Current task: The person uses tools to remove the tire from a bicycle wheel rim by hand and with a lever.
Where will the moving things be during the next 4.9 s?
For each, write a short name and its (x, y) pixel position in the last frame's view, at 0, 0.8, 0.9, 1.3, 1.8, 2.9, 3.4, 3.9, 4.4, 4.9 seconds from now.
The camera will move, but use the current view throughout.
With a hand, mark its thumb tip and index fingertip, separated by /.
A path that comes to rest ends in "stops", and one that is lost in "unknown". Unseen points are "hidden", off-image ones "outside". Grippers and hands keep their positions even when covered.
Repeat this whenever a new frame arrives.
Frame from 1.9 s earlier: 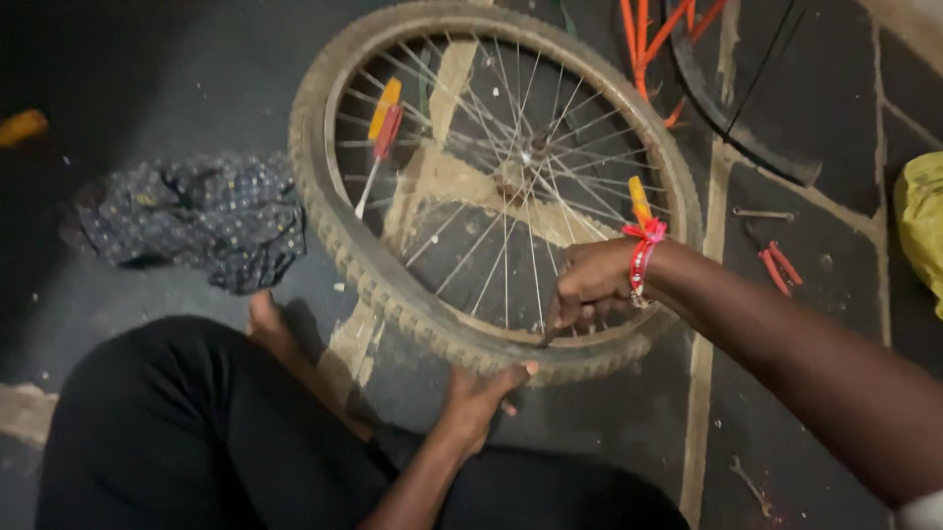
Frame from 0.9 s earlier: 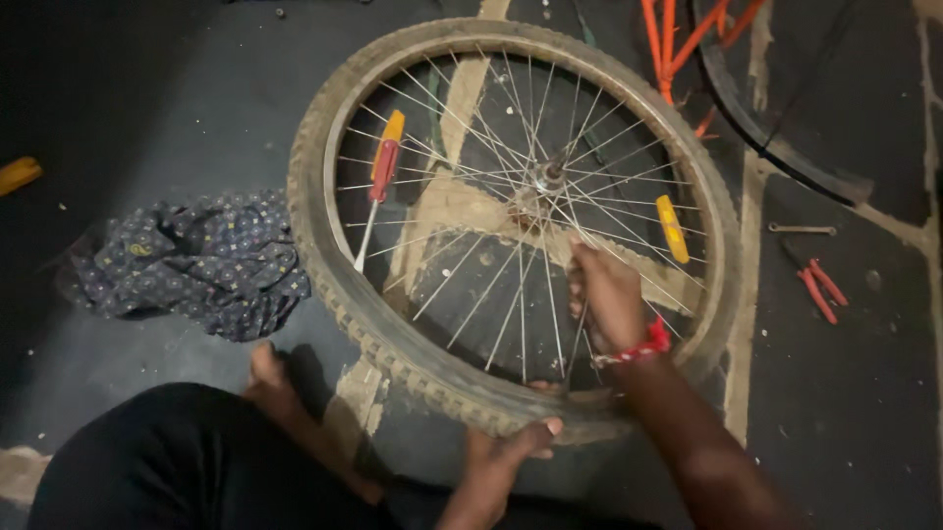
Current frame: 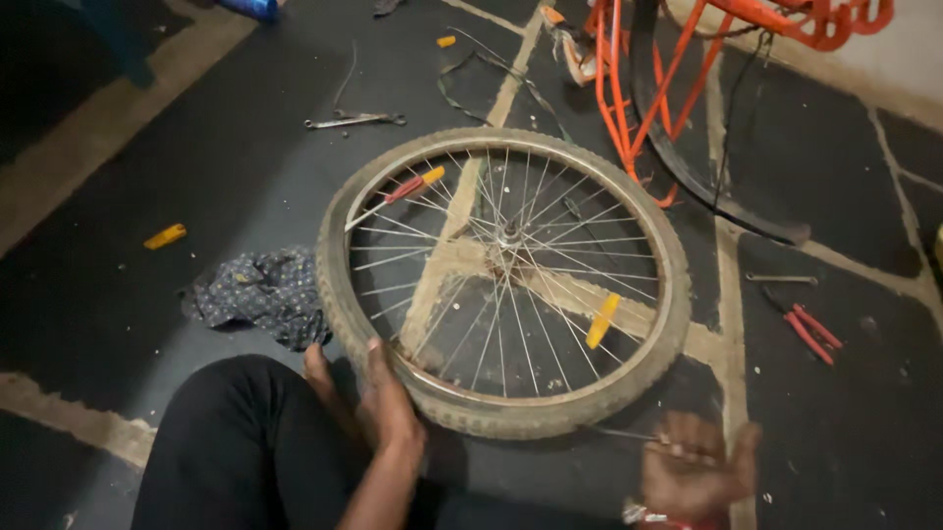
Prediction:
bicycle wheel with tire: (504, 274) (479, 257) (477, 252) (475, 253) (470, 250) (466, 253) (470, 253) (468, 247) (457, 243) (456, 258)
metal wrench lever: (634, 436) (502, 408) (497, 404) (487, 399) (511, 418) (505, 424) (501, 378) (480, 350) (492, 337) (483, 373)
red-handled screwdriver: (389, 199) (399, 170) (397, 168) (399, 171) (384, 167) (372, 174) (377, 175) (368, 171) (355, 173) (352, 170)
left hand: (376, 343)/(372, 361) (394, 332)/(394, 332) (404, 335)/(392, 333) (446, 380)/(443, 376) (443, 369)/(444, 357) (469, 387)/(467, 365) (469, 387)/(469, 366) (465, 382)/(464, 363) (452, 376)/(453, 363) (381, 340)/(387, 343)
right hand: (765, 427)/(715, 465) (563, 387)/(545, 421) (537, 379)/(519, 410) (507, 396)/(506, 409) (541, 428)/(517, 412) (508, 436)/(508, 409) (502, 385)/(505, 364) (486, 255)/(499, 273) (486, 245)/(496, 262) (506, 364)/(515, 381)

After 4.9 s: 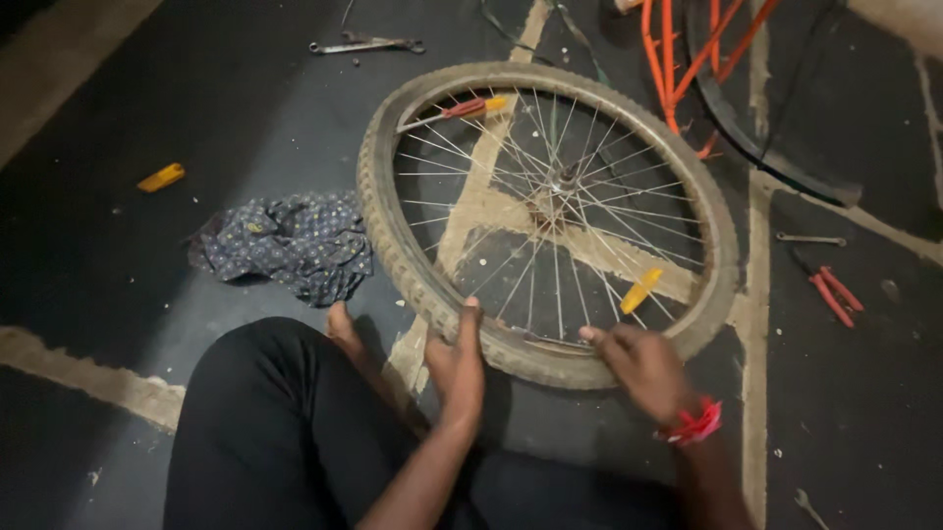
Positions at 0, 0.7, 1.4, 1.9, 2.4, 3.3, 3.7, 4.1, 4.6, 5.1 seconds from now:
bicycle wheel with tire: (550, 221) (590, 234) (589, 228) (577, 222) (568, 220) (569, 219) (570, 220) (567, 222) (570, 226) (580, 225)
metal wrench lever: (567, 344) (518, 336) (582, 374) (573, 389) (569, 403) (637, 340) (553, 308) (546, 319) (581, 346) (723, 370)
red-handled screwdriver: (445, 113) (550, 86) (557, 83) (533, 87) (511, 96) (507, 97) (491, 104) (477, 112) (482, 115) (489, 116)
left hand: (468, 304)/(467, 306) (450, 243)/(434, 234) (453, 235)/(421, 239) (535, 356)/(526, 344) (544, 361)/(536, 339) (549, 359)/(539, 340) (543, 359)/(538, 348) (534, 359)/(535, 358) stops
right hand: (596, 339)/(599, 355) (533, 354)/(543, 378) (603, 376)/(597, 377) (578, 399)/(577, 371) (568, 411)/(566, 380) (638, 307)/(633, 306) (552, 205)/(549, 222) (532, 229)/(538, 247) (597, 297)/(614, 323) (777, 368)/(748, 405)

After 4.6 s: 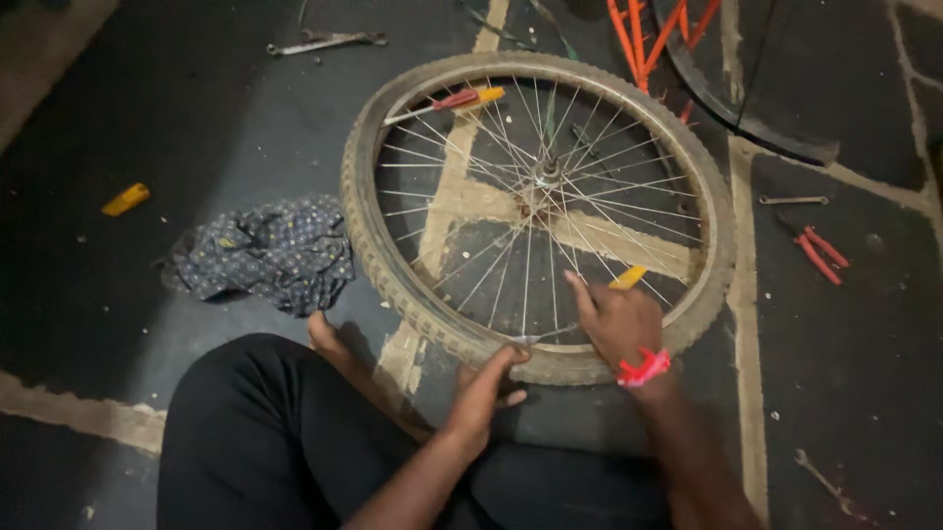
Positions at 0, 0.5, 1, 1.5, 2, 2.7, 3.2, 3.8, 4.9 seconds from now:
bicycle wheel with tire: (538, 212) (549, 210) (551, 211) (554, 213) (535, 206) (542, 204) (546, 201) stops
metal wrench lever: (560, 331) (706, 339) (642, 329) (618, 356) (554, 389) (556, 395) (604, 392) (610, 400) (595, 335)
red-handled screwdriver: (435, 107) (443, 108) (477, 93) (487, 90) (493, 76) (499, 80) (465, 95) (479, 92) (471, 94)
left hand: (516, 355)/(517, 352) (516, 350)/(516, 351) (454, 303)/(449, 298) (508, 336)/(503, 326) (521, 337)/(517, 328) (489, 319)/(486, 316) (509, 340)/(518, 330) (533, 349)/(530, 343) (540, 354)/(535, 340)
right hand: (570, 281)/(591, 305) (758, 332)/(733, 371) (656, 357)/(642, 371) (620, 365)/(621, 358) (559, 404)/(554, 370) (559, 415)/(554, 377) (605, 398)/(614, 403) (610, 404)/(616, 392) (588, 344)/(590, 336)

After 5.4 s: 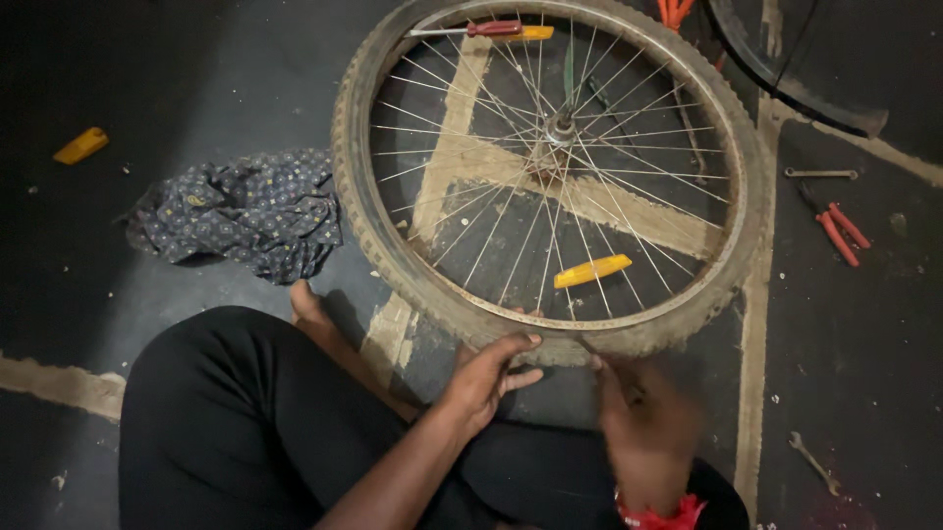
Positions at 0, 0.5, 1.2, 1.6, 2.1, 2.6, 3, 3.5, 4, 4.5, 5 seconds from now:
metal wrench lever: (604, 364) (639, 280) (578, 305) (576, 306) (663, 324) (669, 375) (638, 364) (621, 384) (627, 381) (640, 372) (629, 331)
red-handled screwdriver: (469, 29) (463, 29) (465, 23) (469, 17) (518, 12) (537, 25) (528, 26) (525, 30) (524, 31) stops
left hand: (530, 342)/(521, 313) (532, 338)/(524, 312) (533, 347)/(522, 322) (528, 343)/(515, 318) (511, 324)/(510, 315) (519, 333)/(503, 320) (540, 351)/(543, 345) (543, 349)/(544, 345) (557, 358)/(546, 344) (563, 363)/(550, 341) (562, 358)/(555, 343)
right hand: (602, 363)/(607, 357) (618, 246)/(620, 246) (577, 195)/(583, 201) (599, 192)/(597, 206) (724, 275)/(689, 298) (860, 385)/(786, 390) (782, 338)/(721, 365) (618, 393)/(647, 392) (639, 393)/(642, 428) (632, 373)/(626, 368) (660, 260)/(643, 277)

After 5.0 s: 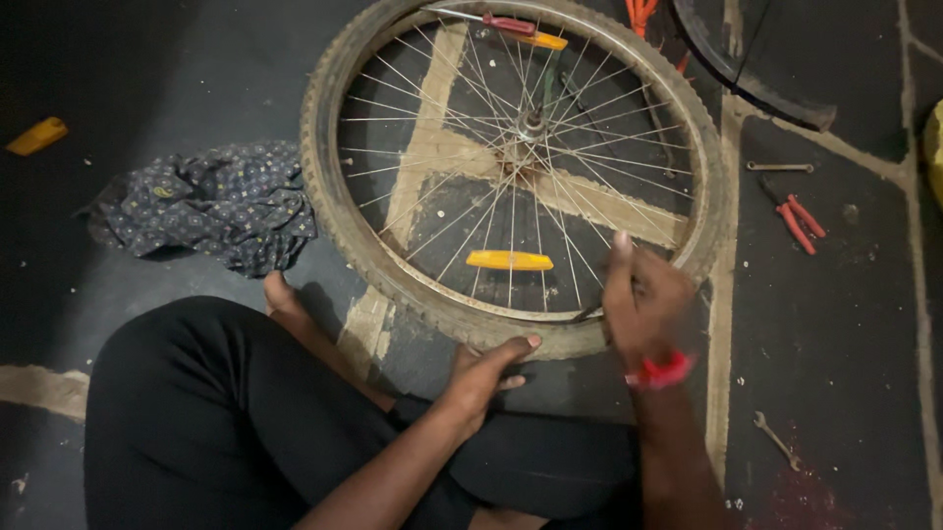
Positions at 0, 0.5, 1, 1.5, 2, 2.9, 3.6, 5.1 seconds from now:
metal wrench lever: (592, 314) (559, 300) (570, 290) (640, 342) (613, 335) (580, 381) (595, 367) (586, 365)
red-handled screwdriver: (485, 19) (475, 9) (478, 9) (520, 9) (541, 8) (568, 30) (568, 33) (628, 75)
left hand: (529, 341)/(523, 328) (524, 344)/(512, 327) (518, 342)/(510, 332) (413, 296)/(439, 289) (462, 312)/(441, 296) (534, 350)/(524, 310) (537, 355)/(526, 311) (514, 330)/(510, 315)
right hand: (620, 245)/(606, 262) (547, 200)/(551, 198) (587, 161)/(585, 201) (735, 309)/(687, 323) (642, 318)/(658, 331) (587, 395)/(594, 392) (585, 350)/(595, 342) (593, 392)/(594, 369)

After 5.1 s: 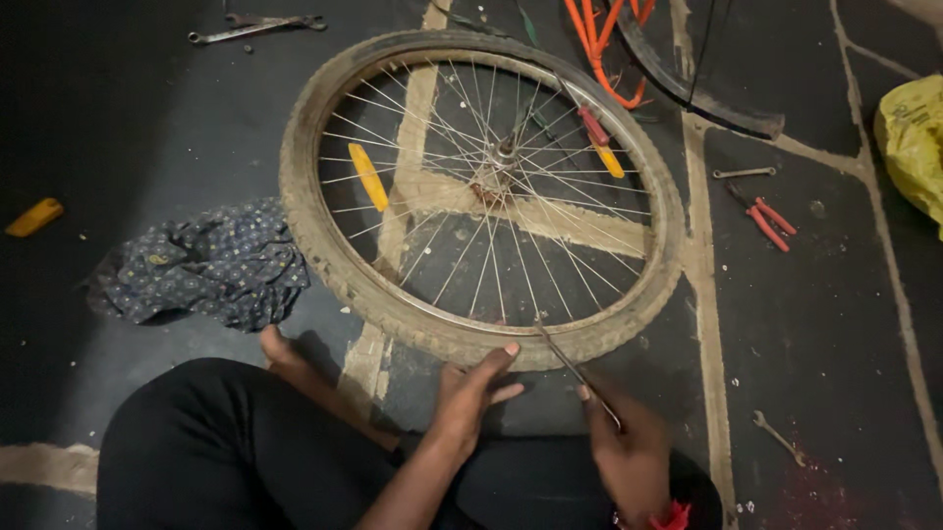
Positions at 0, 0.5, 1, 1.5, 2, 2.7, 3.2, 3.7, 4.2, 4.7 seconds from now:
metal wrench lever: (579, 375) (585, 387) (584, 285) (619, 297) (593, 342) (602, 395) (568, 389) (566, 387) (585, 334) (545, 310)
red-handled screwdriver: (582, 110) (584, 117) (583, 115) (584, 100) (622, 131) (628, 193) (626, 200) (624, 197) (630, 203) (625, 182)
left hand: (508, 350)/(503, 336) (518, 362)/(507, 334) (519, 356)/(515, 333) (487, 347)/(487, 342) (511, 359)/(508, 356) (493, 351)/(478, 338) (512, 354)/(504, 333) (517, 357)/(509, 331) stops
right hand: (589, 399)/(587, 378) (589, 398)/(584, 376) (573, 279)/(576, 259) (620, 229)/(623, 221) (619, 362)/(614, 343) (635, 430)/(631, 398) (586, 444)/(590, 408) (576, 417)/(577, 388) (572, 321)/(580, 322) (508, 247)/(527, 244)

